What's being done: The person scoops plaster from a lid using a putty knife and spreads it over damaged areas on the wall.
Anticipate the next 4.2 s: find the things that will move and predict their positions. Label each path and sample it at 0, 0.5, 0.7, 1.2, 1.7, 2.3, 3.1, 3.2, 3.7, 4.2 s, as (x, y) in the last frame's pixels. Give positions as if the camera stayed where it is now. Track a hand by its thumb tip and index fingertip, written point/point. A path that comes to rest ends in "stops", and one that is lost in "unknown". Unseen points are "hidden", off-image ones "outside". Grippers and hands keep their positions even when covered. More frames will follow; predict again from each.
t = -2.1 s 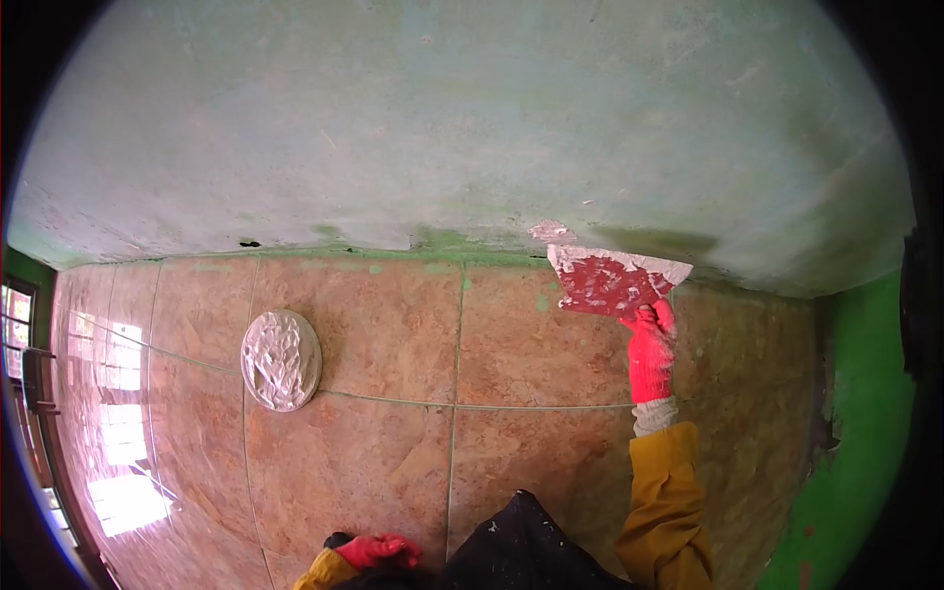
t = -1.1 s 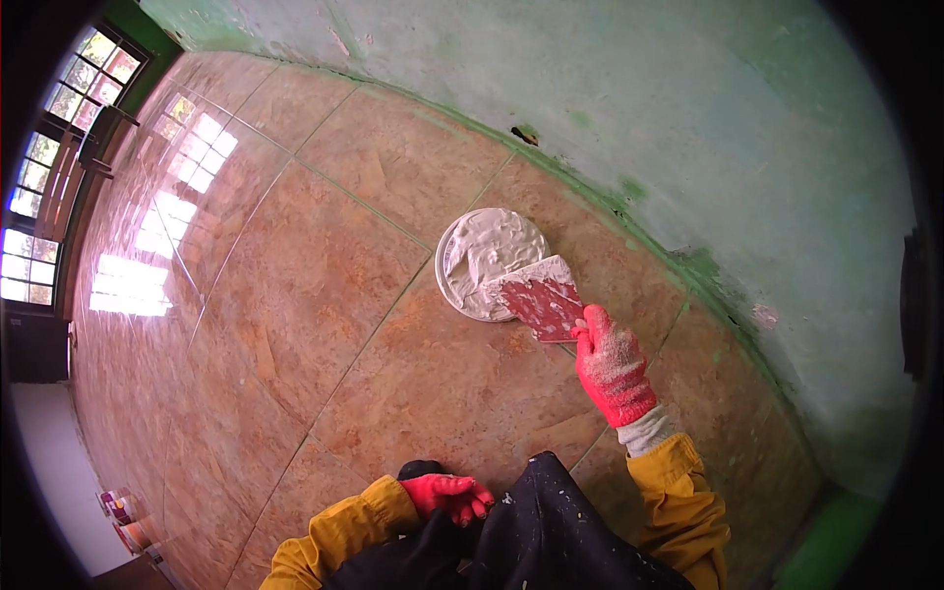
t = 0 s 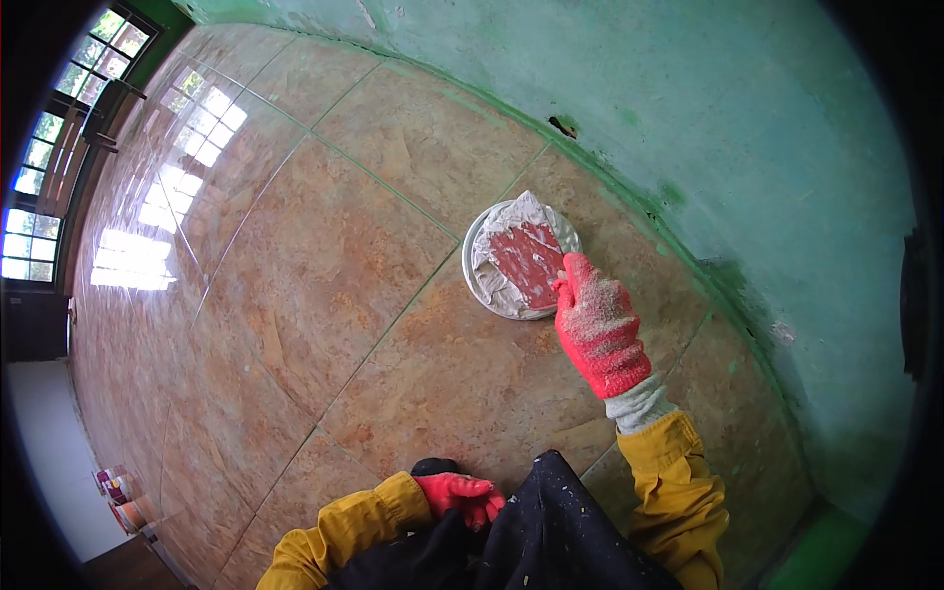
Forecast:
red putty knife: (527, 255) (538, 286) (590, 300) (652, 325) (617, 338) (602, 345) (655, 365) (734, 380) (858, 422) (848, 393)
left hand: (487, 485)/(505, 514) (485, 493)/(504, 520) (511, 504)/(529, 525) (570, 506)/(577, 508) (543, 482)/(553, 484) (547, 477)/(557, 476) (666, 423)/(650, 430) (734, 429)/(721, 431) (858, 462)/(858, 447) (793, 480)/(783, 482)
right hand: (562, 284)/(570, 276) (590, 294)/(585, 294) (638, 312)/(631, 307) (688, 359)/(692, 347) (655, 375)/(657, 364) (630, 386)/(638, 380) (683, 415)/(697, 382) (735, 427)/(763, 389) (850, 449)/(859, 439) (848, 415)/(850, 409)

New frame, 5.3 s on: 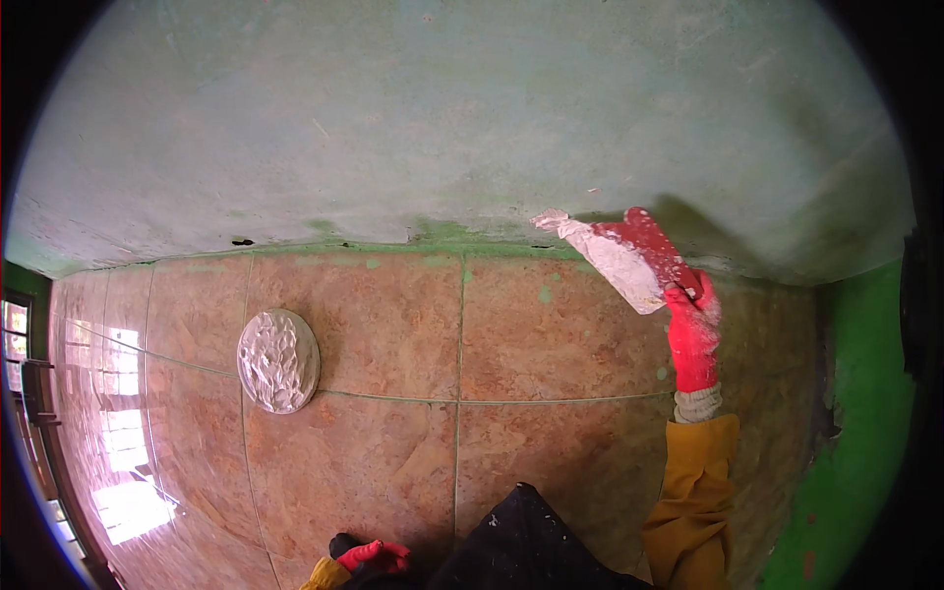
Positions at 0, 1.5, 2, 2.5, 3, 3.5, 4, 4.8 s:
red putty knife: (631, 260) (589, 238) (591, 235) (594, 259) (595, 235) (601, 248) (184, 401) (123, 325)
right hand: (668, 287)/(675, 272) (633, 267)/(635, 248) (639, 263)/(640, 247) (644, 289)/(644, 269) (645, 268)/(642, 248) (651, 274)/(645, 258) (232, 429)/(206, 415) (121, 340)/(121, 329)

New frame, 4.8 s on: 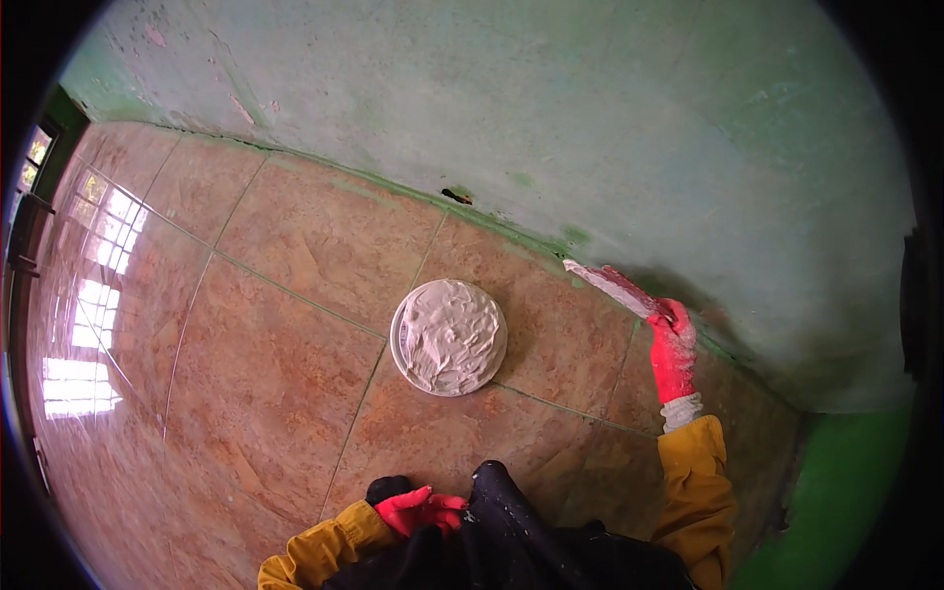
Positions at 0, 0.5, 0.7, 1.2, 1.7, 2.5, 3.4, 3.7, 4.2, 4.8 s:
red putty knife: (617, 288) (588, 258) (583, 253) (580, 243) (452, 92) (565, 170) (524, 406) (515, 407) (499, 415) (471, 455)
left hand: (421, 486)/(460, 505) (426, 466)/(463, 484) (425, 466)/(461, 485) (417, 457)/(455, 480) (444, 289)/(478, 293) (402, 243)/(410, 248) (383, 358)/(397, 367) (380, 358)/(396, 367) (356, 369)/(373, 372) (457, 502)/(465, 496)
right hand: (653, 317)/(654, 303) (624, 273)/(623, 262) (618, 269)/(618, 260) (618, 260)/(619, 249) (485, 102)/(483, 100) (606, 192)/(601, 186) (557, 429)/(558, 417) (542, 434)/(546, 423) (523, 438)/(530, 429) (513, 470)/(512, 461)

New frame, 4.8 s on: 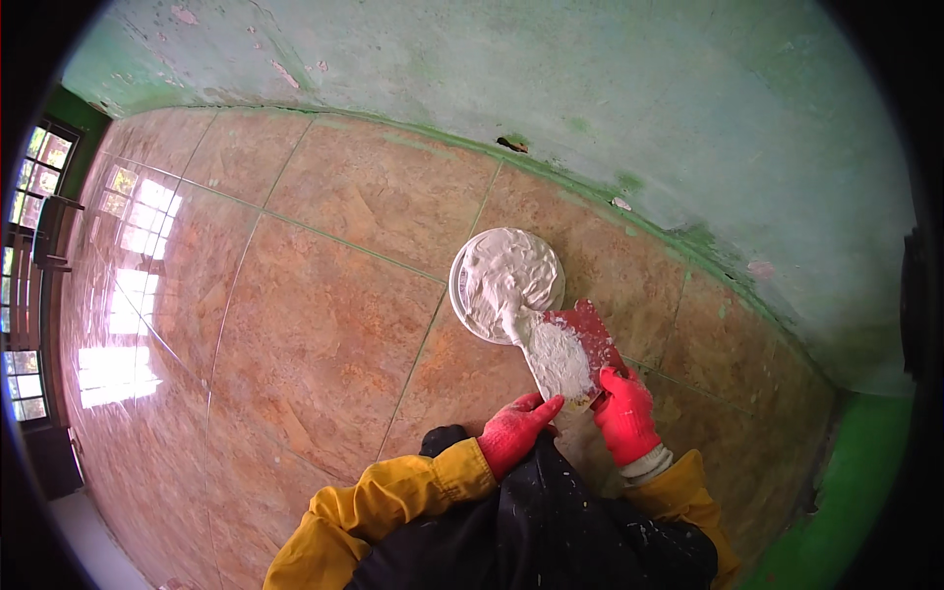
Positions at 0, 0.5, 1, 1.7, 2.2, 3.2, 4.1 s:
red putty knife: (568, 351) (552, 344) (519, 201) (393, 119) (358, 115) (326, 124) (324, 151)
left hand: (558, 398)/(559, 399) (548, 389)/(551, 389) (502, 226)/(502, 252) (362, 202)/(390, 222) (342, 297)/(359, 321) (343, 323)/(351, 350) (339, 356)/(349, 387)
right hand: (608, 365)/(606, 358) (601, 378)/(612, 343) (574, 274)/(549, 220) (416, 127)/(411, 116) (368, 122)/(377, 114) (335, 125)/(342, 116) (342, 161)/(340, 150)

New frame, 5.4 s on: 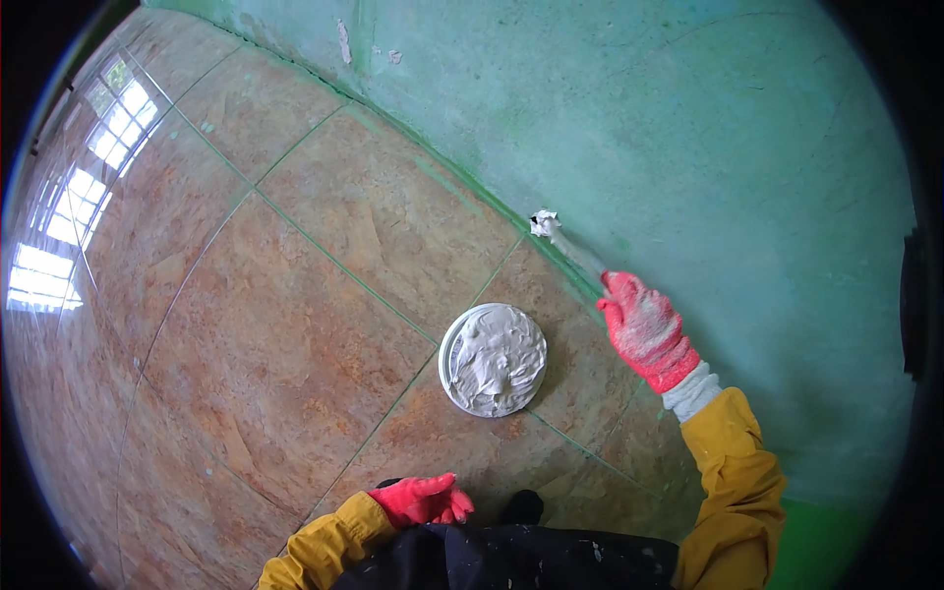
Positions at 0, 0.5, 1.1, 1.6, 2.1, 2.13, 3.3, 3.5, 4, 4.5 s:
red putty knife: (580, 257) (607, 261) (622, 256) (624, 253) (642, 242) (643, 239) (622, 241) (611, 245) (599, 245) (597, 240)
left hand: (448, 476)/(468, 510) (504, 464)/(526, 493) (519, 452)/(541, 482) (521, 447)/(543, 476) (512, 445)/(533, 474) (511, 445)/(533, 474) (487, 443)/(510, 473) (483, 444)/(505, 472) (473, 443)/(495, 472) (472, 442)/(495, 471)
right hand: (607, 303)/(608, 282) (630, 305)/(631, 287) (643, 304)/(645, 279) (646, 302)/(646, 279) (661, 278)/(661, 263) (664, 275)/(665, 260) (645, 273)/(642, 257) (638, 274)/(634, 258) (629, 274)/(624, 257) (622, 270)/(620, 254)

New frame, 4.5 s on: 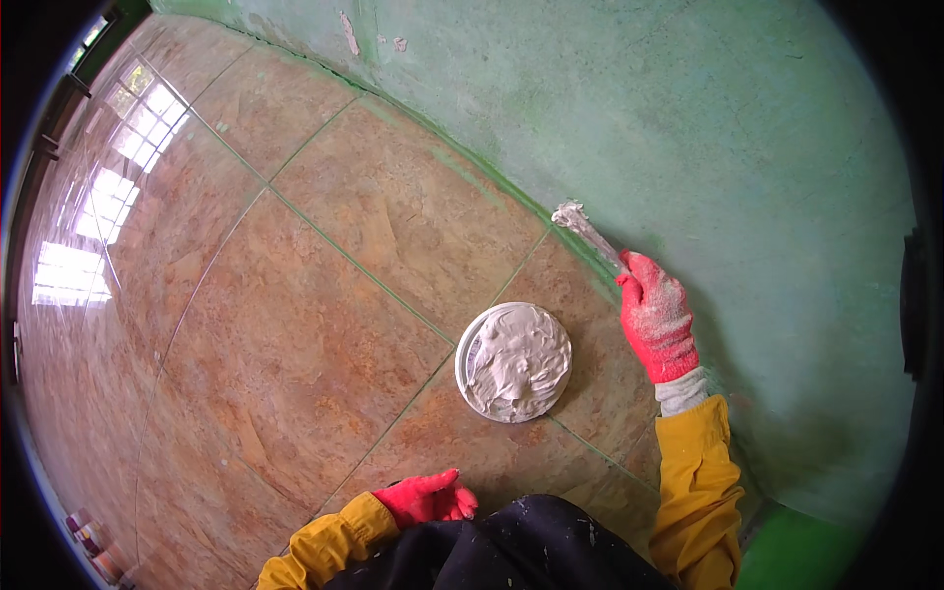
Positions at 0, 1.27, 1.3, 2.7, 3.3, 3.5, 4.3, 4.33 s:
right hand: (629, 281)/(626, 260) (626, 293)/(628, 274) (624, 290)/(626, 271) (622, 292)/(616, 277) (625, 279)/(623, 267) (626, 268)/(626, 256) (628, 302)/(627, 284) (623, 304)/(623, 284)

